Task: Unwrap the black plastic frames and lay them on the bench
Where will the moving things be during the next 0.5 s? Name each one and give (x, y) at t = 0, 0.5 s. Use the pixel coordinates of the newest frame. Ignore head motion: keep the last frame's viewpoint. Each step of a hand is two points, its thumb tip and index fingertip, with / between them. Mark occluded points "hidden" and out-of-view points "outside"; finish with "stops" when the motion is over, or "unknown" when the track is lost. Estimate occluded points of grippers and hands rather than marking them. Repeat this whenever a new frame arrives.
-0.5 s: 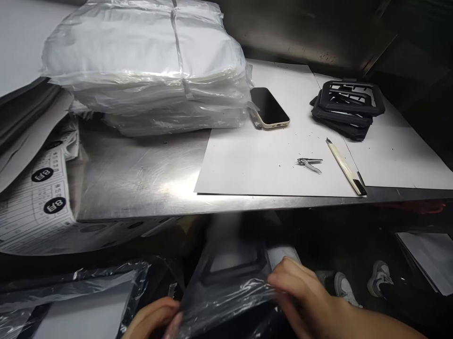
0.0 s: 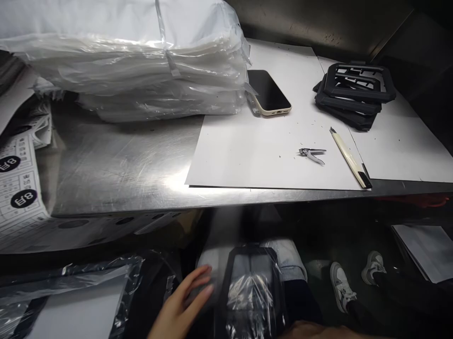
black plastic frame: (245, 291) (257, 296)
clear plastic bag: (243, 293) (254, 296)
left hand: (207, 291)/(205, 276) (234, 256)/(232, 258)

